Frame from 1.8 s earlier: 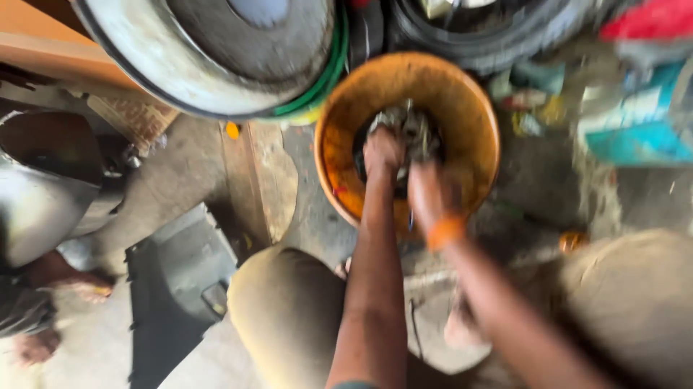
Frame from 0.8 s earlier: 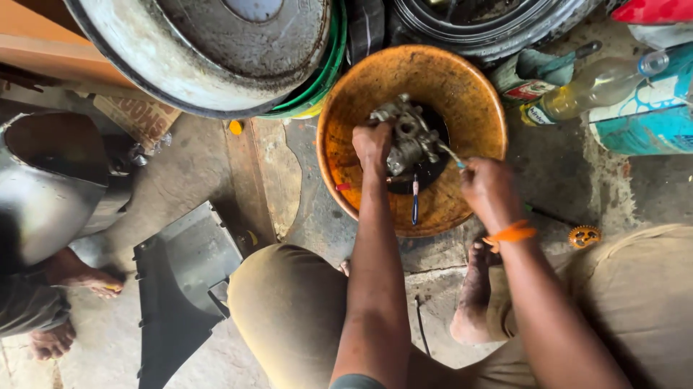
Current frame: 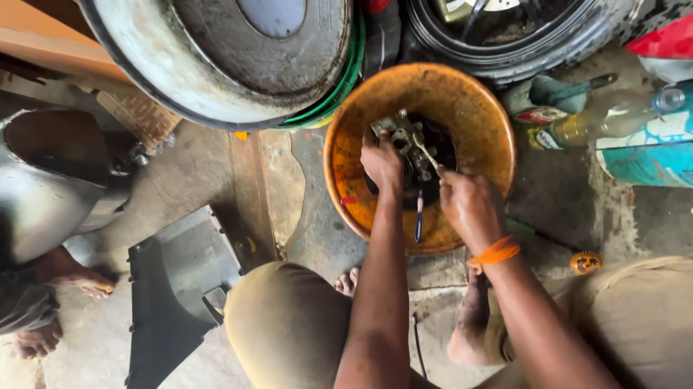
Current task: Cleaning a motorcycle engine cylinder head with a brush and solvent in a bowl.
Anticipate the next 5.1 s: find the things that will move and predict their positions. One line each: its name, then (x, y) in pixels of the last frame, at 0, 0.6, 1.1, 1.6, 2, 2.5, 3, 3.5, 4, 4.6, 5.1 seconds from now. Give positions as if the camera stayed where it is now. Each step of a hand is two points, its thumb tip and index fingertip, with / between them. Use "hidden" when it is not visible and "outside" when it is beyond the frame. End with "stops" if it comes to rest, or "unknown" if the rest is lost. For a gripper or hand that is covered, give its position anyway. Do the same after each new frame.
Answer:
metal engine cylinder head: (405, 149) (414, 153) (410, 160) (415, 160) (414, 157) (413, 163) (434, 168) (437, 166) (433, 162) (403, 156) (408, 157)
white and teal toothbrush: (429, 156) (430, 155) (422, 140) (431, 162) (432, 148) (429, 147) (442, 179) (487, 185) (474, 175) (467, 196) (429, 192)
left hand: (382, 127)/(368, 122) (386, 124)/(376, 120) (396, 129)/(389, 124) (397, 128)/(389, 124) (395, 125)/(390, 128) (384, 127)/(387, 135) (412, 156)/(398, 144) (416, 152)/(399, 141) (439, 152)/(383, 134) (382, 144)/(366, 141) (385, 142)/(366, 143)
right hand: (437, 172)/(437, 166) (442, 170)/(439, 165) (442, 174)/(444, 178) (442, 187)/(442, 186) (453, 190)/(454, 188) (437, 170)/(438, 164) (449, 201)/(449, 201) (498, 198)/(499, 192) (484, 183)/(480, 180) (475, 209)/(478, 205) (436, 220)/(433, 203)

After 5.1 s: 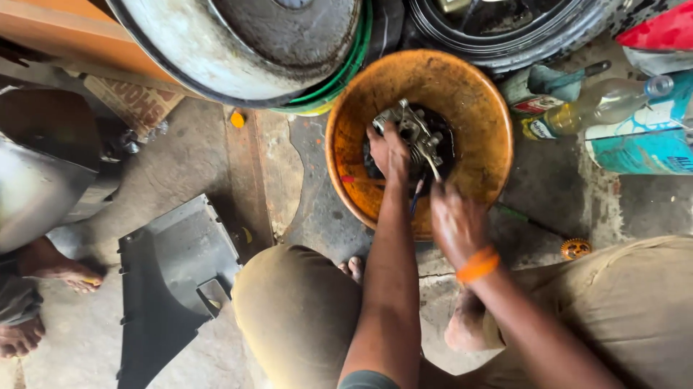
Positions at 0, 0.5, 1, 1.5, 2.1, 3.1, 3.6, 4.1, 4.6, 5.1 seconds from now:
white and teal toothbrush: (433, 169) (437, 180) (437, 172) (449, 186) (435, 143) (428, 161) (428, 152) (432, 164) (446, 134) (448, 138)
left hand: (387, 121)/(367, 123) (387, 119)/(379, 117) (382, 114)/(367, 118) (382, 122)/(382, 123) (377, 145)/(368, 151) (380, 142)/(371, 151) (383, 139)/(370, 148) (384, 142)/(376, 149) (386, 122)/(378, 130) (394, 113)/(386, 123)
right hand: (439, 197)/(437, 180) (447, 204)/(442, 186) (449, 205)/(443, 186) (455, 203)/(456, 202) (435, 171)/(436, 160) (434, 192)/(432, 179) (432, 180)/(435, 172) (448, 189)/(445, 183) (465, 149)/(464, 140) (471, 155)/(469, 146)

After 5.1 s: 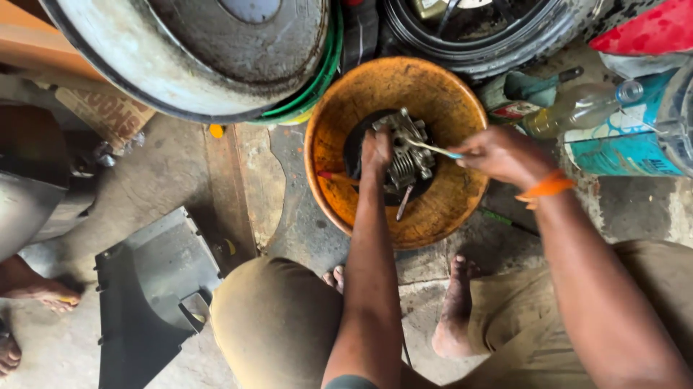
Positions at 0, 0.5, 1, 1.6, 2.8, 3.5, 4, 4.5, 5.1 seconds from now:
metal engine cylinder head: (403, 148) (398, 148) (408, 142) (412, 161) (411, 146) (412, 142) (409, 144) stops
white and teal toothbrush: (437, 149) (448, 130) (447, 143) hidden (416, 158) (426, 133) (408, 137) (422, 154) (412, 152)
left hand: (385, 125)/(378, 134) (378, 123)/(356, 128) (439, 155)/(379, 140) (396, 161)/(412, 130) (410, 157)/(386, 111) (412, 158)/(390, 111) (414, 159)/(392, 111) (410, 159)/(387, 112) (407, 159)/(383, 116)
right hand: (461, 166)/(459, 156) (470, 149)/(468, 140) (462, 156)/(463, 152) (447, 190)/(445, 184) (427, 187)/(427, 178) (444, 138)/(450, 133) (426, 139)/(431, 136) (437, 162)/(443, 163) (415, 179)/(416, 194)

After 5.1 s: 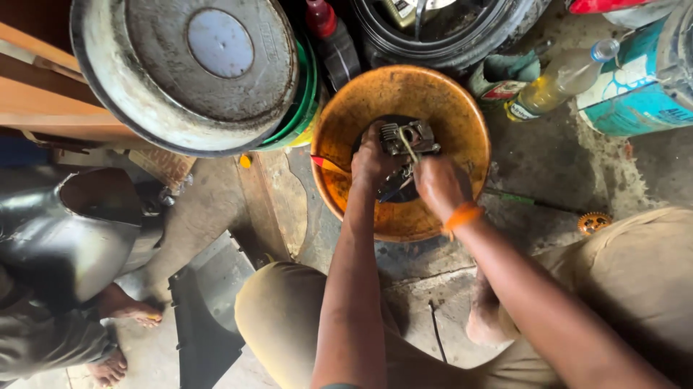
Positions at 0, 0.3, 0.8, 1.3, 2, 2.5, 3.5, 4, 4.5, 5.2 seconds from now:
metal engine cylinder head: (407, 146) (407, 144) (406, 142) (406, 137) (412, 146) (399, 163) (397, 156) (396, 155) (390, 159) (384, 173)
white and teal toothbrush: (410, 149) (408, 147) (419, 156) (424, 145) (439, 144) (425, 176) (415, 172) (413, 181) (405, 197) (422, 187)
left hand: (407, 156)/(379, 120) (408, 160)/(378, 121) (406, 158)/(379, 118) (411, 155)/(381, 118) (409, 158)/(392, 116) (388, 151)/(397, 119) (395, 181)/(393, 123) (397, 179)/(394, 123) (383, 181)/(386, 126) (382, 141)/(371, 124)
right hand: (417, 174)/(421, 188) (415, 179)/(421, 192) (425, 179)/(428, 185) (428, 170)/(431, 175) (450, 158)/(451, 146) (440, 184)/(445, 180) (424, 196)/(421, 193) (420, 208)/(419, 199) (422, 233)/(419, 209) (437, 201)/(440, 200)

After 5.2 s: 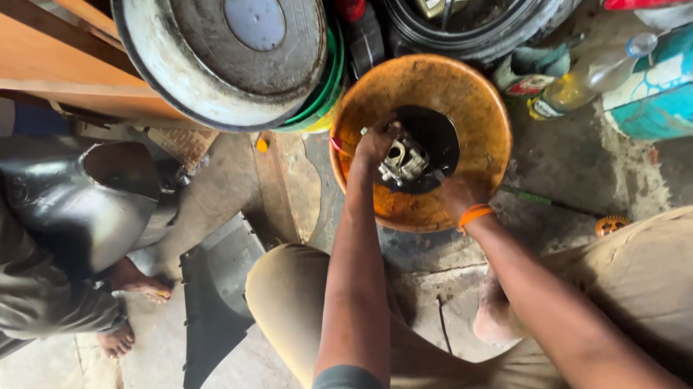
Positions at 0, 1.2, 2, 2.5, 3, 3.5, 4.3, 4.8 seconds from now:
metal engine cylinder head: (401, 159) (402, 151) (414, 155) (409, 153) (408, 148) (403, 146) stops
white and teal toothbrush: (439, 175) (409, 181) (434, 177) (451, 174) (447, 170) (412, 169) (425, 149) (422, 146)
left hand: (401, 126)/(390, 110) (402, 116)/(388, 106) (420, 120)/(410, 110) (417, 120)/(403, 105) (398, 134)/(391, 111) (390, 126)/(369, 116) (388, 126)/(365, 119) (393, 123)/(369, 116)
right hand: (453, 189)/(456, 189) (423, 215)/(421, 206) (426, 155)/(429, 161) (454, 184)/(461, 184) (454, 189)/(456, 189) (420, 182)/(416, 176) (426, 168)/(425, 162) (429, 167)/(430, 172)

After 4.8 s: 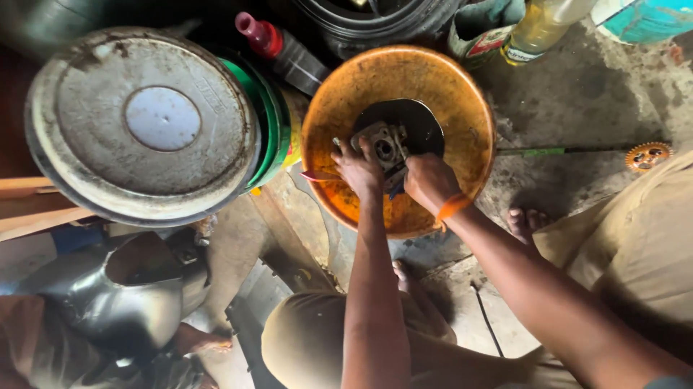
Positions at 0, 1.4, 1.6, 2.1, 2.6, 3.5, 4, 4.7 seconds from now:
white and teal toothbrush: (402, 147) (387, 137) (387, 157) (390, 146) stops
left hand: (363, 137)/(339, 135) (351, 141)/(342, 140) stops
right hand: (416, 167)/(418, 170) (389, 162)/(392, 168) (388, 167)/(391, 170) (391, 171)/(391, 171) (406, 171)/(404, 168) (394, 167)/(391, 157) (395, 169)/(393, 164) (397, 168)/(397, 166)

